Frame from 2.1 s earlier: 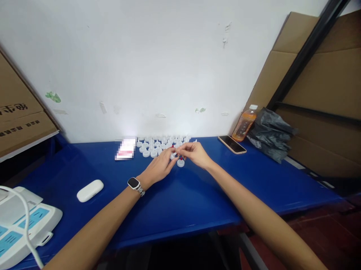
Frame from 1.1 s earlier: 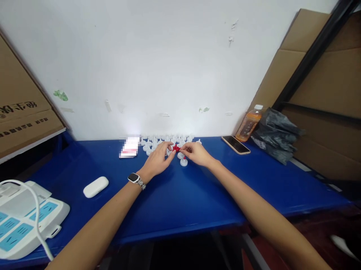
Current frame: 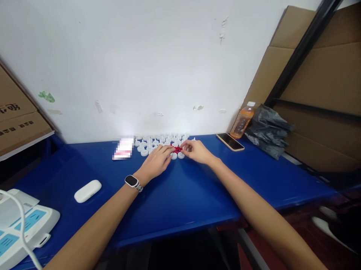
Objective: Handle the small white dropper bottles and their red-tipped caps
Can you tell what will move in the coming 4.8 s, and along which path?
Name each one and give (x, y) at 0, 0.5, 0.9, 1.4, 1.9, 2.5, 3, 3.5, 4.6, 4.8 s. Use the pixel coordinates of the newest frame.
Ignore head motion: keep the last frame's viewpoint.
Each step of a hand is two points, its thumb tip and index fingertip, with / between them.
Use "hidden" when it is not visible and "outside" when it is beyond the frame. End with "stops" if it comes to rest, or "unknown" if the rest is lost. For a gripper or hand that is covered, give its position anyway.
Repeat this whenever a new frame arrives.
white plastic dropper nozzle cap: (185, 149) (176, 144) (175, 142) hidden hidden hidden hidden hidden hidden hidden
left hand: (173, 156)/(178, 150) (167, 151)/(168, 150) (167, 150)/(168, 147) (166, 148)/(167, 148) (164, 149)/(164, 150) (166, 150)/(166, 151) (168, 152)/(169, 151) (168, 151)/(169, 151) (170, 151)/(170, 151) (171, 153)/(171, 152)
right hand: (183, 151)/(180, 150) (175, 142)/(175, 142) (176, 139)/(175, 140) (172, 138)/(172, 140) (171, 142)/(172, 143) (172, 142)/(173, 143) (176, 146)/(177, 145) (175, 143)/(176, 143) (173, 146)/(172, 147) (172, 147)/(172, 149)

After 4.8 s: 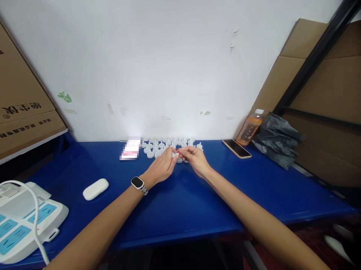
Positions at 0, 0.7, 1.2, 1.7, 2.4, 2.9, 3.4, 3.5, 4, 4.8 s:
white plastic dropper nozzle cap: (174, 155) (171, 154) (181, 145) (178, 145) stops
white plastic dropper nozzle cap: hidden hidden hidden hidden (161, 151) (168, 152) (169, 152) (169, 153) stops
small red tip cap: (178, 152) (175, 151) hidden hidden hidden hidden (179, 141) stops
small red tip cap: hidden hidden hidden hidden hidden hidden hidden hidden (183, 150) (180, 143)
left hand: (178, 156)/(178, 155) (178, 155)/(174, 147) (175, 156)/(175, 158) (173, 155)/(172, 158) (166, 151)/(166, 153) (173, 152)/(172, 146) (174, 154)/(174, 151) (174, 154)/(174, 151) (175, 155)/(175, 152) (177, 155)/(176, 152)
right hand: (179, 150)/(179, 153) (183, 145)/(185, 147) (183, 141)/(181, 141) (178, 142)/(176, 143) (172, 143)/(174, 144) (173, 145)/(174, 148) (182, 151)/(183, 151) (182, 152)/(183, 152) (183, 151)/(184, 151) (180, 145)/(180, 144)

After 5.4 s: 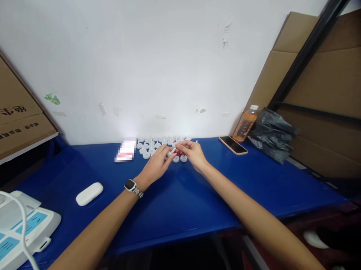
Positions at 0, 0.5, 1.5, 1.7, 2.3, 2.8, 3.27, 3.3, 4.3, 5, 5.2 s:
white plastic dropper nozzle cap: (170, 153) (169, 154) (171, 145) (172, 143) (167, 144) stops
small red tip cap: (175, 146) (172, 152) (176, 142) hidden hidden hidden hidden hidden (168, 141) stops
left hand: (176, 155)/(176, 152) (175, 155)/(171, 152) (168, 150)/(168, 147) (162, 149)/(161, 152) (166, 155)/(166, 154) (168, 155)/(169, 156) (168, 154)/(168, 155) (167, 153)/(168, 154) (168, 158)/(166, 154) (169, 158)/(167, 156) (169, 159)/(167, 157)
right hand: (176, 145)/(177, 147) (175, 149)/(176, 151) (175, 142)/(178, 144) (173, 137)/(173, 139) (169, 142)/(167, 143) (169, 142)/(167, 143) (167, 139)/(166, 138) (167, 139)/(166, 139) (176, 149)/(178, 150) (179, 151)/(180, 151) (179, 152)/(179, 152)

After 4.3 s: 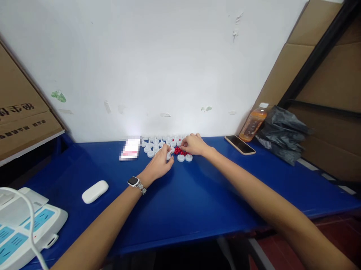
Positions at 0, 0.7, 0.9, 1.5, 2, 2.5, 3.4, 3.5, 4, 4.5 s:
white plastic dropper nozzle cap: (169, 154) (170, 155) (170, 155) (170, 156) (170, 156) (170, 155) (171, 155) (171, 154) (174, 154) (177, 156)
left hand: (173, 157)/(172, 153) (174, 158)/(172, 155) (174, 158)/(173, 156) (174, 158)/(173, 157) (174, 158)/(173, 157) (174, 158)/(173, 157) (180, 153)/(172, 159) (178, 153)/(173, 156) (179, 156)/(176, 153) (181, 158)/(177, 157)

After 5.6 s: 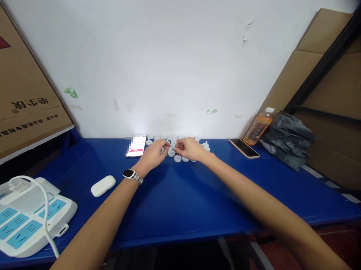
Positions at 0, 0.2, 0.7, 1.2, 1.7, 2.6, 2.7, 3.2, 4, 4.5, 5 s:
white plastic dropper nozzle cap: hidden (163, 149) (171, 147) (174, 148) (175, 148) (177, 150) (177, 150) (179, 151) (180, 152) (180, 150) (173, 152)
small red tip cap: hidden hidden hidden hidden hidden (186, 140) (186, 140) (188, 140) (184, 149) (184, 146) (172, 146)
left hand: (168, 148)/(170, 148) (166, 148)/(169, 148) (176, 149)/(175, 144) (178, 149)/(176, 151) (179, 149)/(177, 152) (181, 152)/(180, 152) (181, 152)/(180, 152) (184, 153)/(182, 154) (184, 155)/(181, 157) (182, 149)/(181, 146) (169, 148)/(166, 151)
right hand: (175, 151)/(177, 151) (172, 150)/(173, 149) (176, 141)/(176, 143) (190, 150)/(190, 150) (190, 150)/(190, 151) (186, 144)/(187, 145) (185, 141)/(186, 143) (188, 138)/(187, 144) (184, 148)/(187, 151) (184, 145)/(187, 148) (174, 149)/(173, 150)

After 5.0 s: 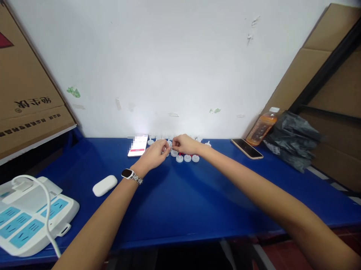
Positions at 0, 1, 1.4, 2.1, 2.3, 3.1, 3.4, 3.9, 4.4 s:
white plastic dropper nozzle cap: hidden (169, 148) (175, 145) (175, 147) (175, 147) (182, 153) (183, 153) (184, 142) (175, 149)
small red tip cap: hidden hidden hidden hidden (183, 147) (185, 151) (186, 148) (187, 136) (176, 144)
left hand: (171, 148)/(168, 151) (176, 147)/(175, 144) (180, 148)/(178, 147) (180, 149)/(178, 148) (180, 149)/(179, 148) (188, 156)/(187, 154) (188, 155)/(188, 151) (174, 144)/(172, 138) (171, 147)/(170, 148)
right hand: (175, 149)/(175, 150) (181, 137)/(182, 139) (184, 143)/(183, 146) (182, 152)/(184, 152) (183, 150)/(184, 151) (187, 147)/(188, 150) (186, 146)/(188, 150) (186, 138)/(187, 140) (177, 145)/(176, 145)

